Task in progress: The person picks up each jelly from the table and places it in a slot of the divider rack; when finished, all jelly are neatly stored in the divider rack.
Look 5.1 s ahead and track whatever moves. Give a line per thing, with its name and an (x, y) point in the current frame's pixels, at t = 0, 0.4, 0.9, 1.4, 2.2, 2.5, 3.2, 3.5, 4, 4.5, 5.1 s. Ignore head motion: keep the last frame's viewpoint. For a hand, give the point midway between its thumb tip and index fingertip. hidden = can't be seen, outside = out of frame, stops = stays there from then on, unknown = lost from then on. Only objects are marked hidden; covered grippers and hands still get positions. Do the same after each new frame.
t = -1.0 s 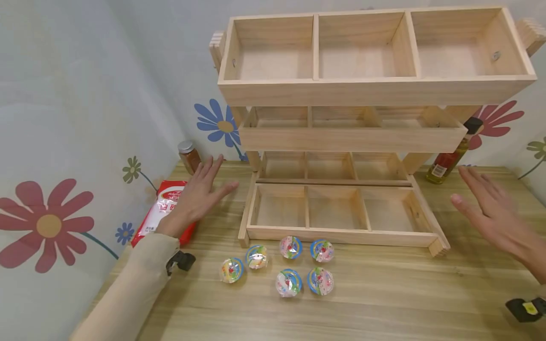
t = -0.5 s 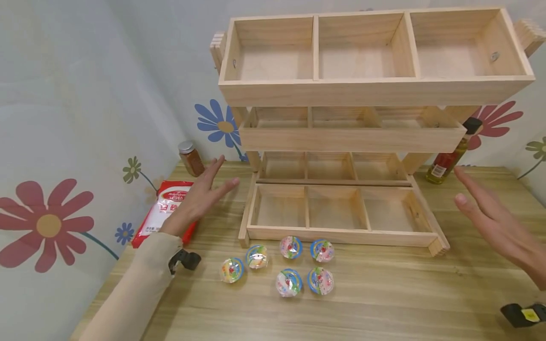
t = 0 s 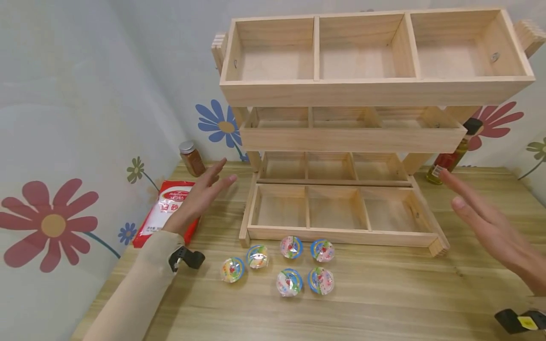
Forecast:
left hand: (226, 167) (230, 171) (237, 180) (243, 183) (247, 183) stops
right hand: (438, 184) (424, 187) (409, 196) (381, 208) (361, 218) (354, 220) (330, 231) (324, 238) (317, 245) (313, 246) (313, 247)

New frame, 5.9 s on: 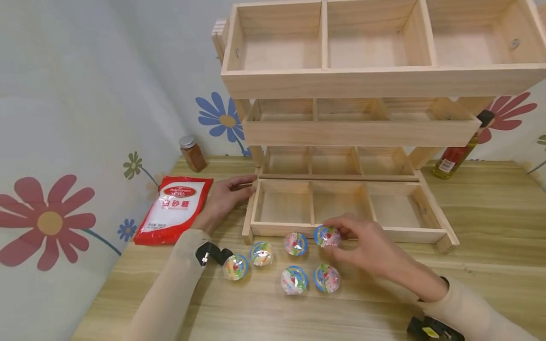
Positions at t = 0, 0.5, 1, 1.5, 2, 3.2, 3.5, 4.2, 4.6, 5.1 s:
pink jelly cup: (327, 237) (309, 216) (292, 207) (279, 200) (273, 196) stops
right hand: (318, 236) (302, 216) (284, 208) (272, 198) (266, 195) (263, 192) (263, 191) (270, 190) (279, 199) (293, 221)

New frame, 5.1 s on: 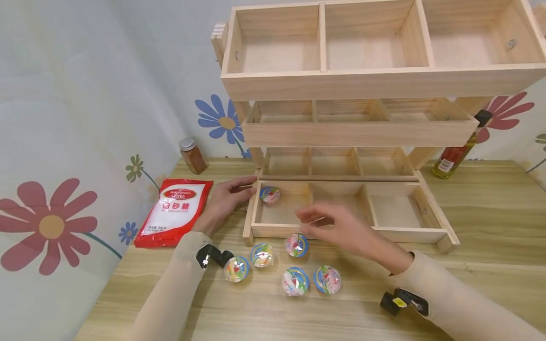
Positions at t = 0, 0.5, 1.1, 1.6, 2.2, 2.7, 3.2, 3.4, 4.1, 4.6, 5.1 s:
pink jelly cup: (328, 279) (328, 279) (328, 279) (328, 279) (328, 280) (326, 278) (323, 267) (317, 258) (291, 229) (281, 214) (275, 208)
right hand: (294, 222) (306, 242) (318, 261) (318, 270) (319, 277) (318, 276) (314, 263) (309, 254) (285, 229) (273, 214) (268, 207)

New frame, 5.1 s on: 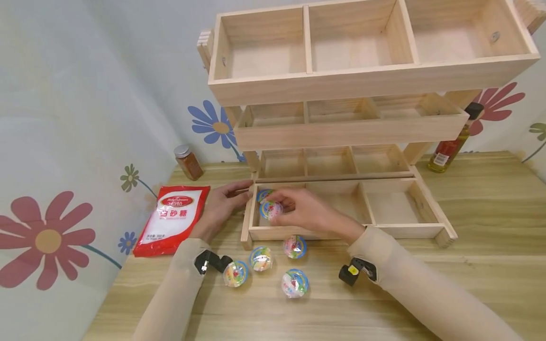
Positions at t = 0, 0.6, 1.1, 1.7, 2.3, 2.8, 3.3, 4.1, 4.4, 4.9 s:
right hand: (264, 210) (262, 205) (260, 206) (260, 213) (260, 216) (260, 215) (261, 214) (281, 222) (282, 237) (285, 259)

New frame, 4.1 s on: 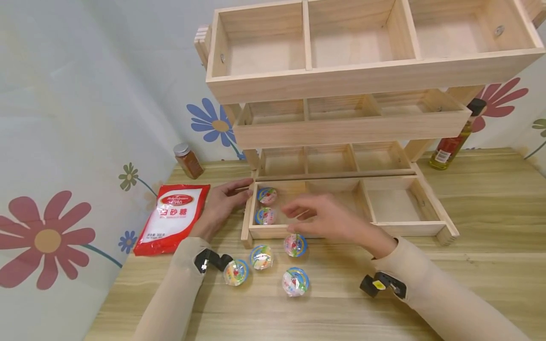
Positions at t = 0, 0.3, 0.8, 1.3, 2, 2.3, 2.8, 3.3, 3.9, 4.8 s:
white-pink jelly cup: (295, 281) (295, 281) (295, 281) (295, 281) (295, 282) (297, 285) (295, 287) (297, 269) (303, 227) (312, 196)
right hand: (281, 220) (282, 236) (286, 258) (290, 267) (290, 280) (289, 286) (286, 288) (288, 269) (295, 227) (303, 195)

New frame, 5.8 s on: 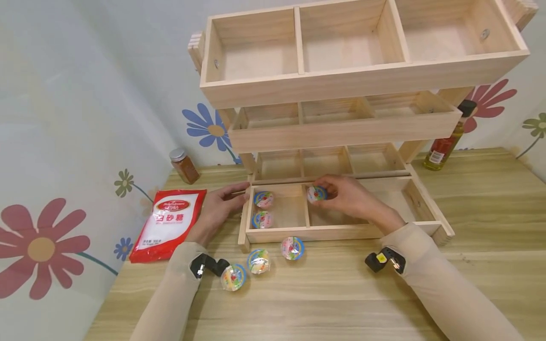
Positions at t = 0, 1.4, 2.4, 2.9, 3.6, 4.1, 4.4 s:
right hand: (309, 196) (311, 196) (315, 196) (320, 190) (312, 196) (295, 223) (288, 234)

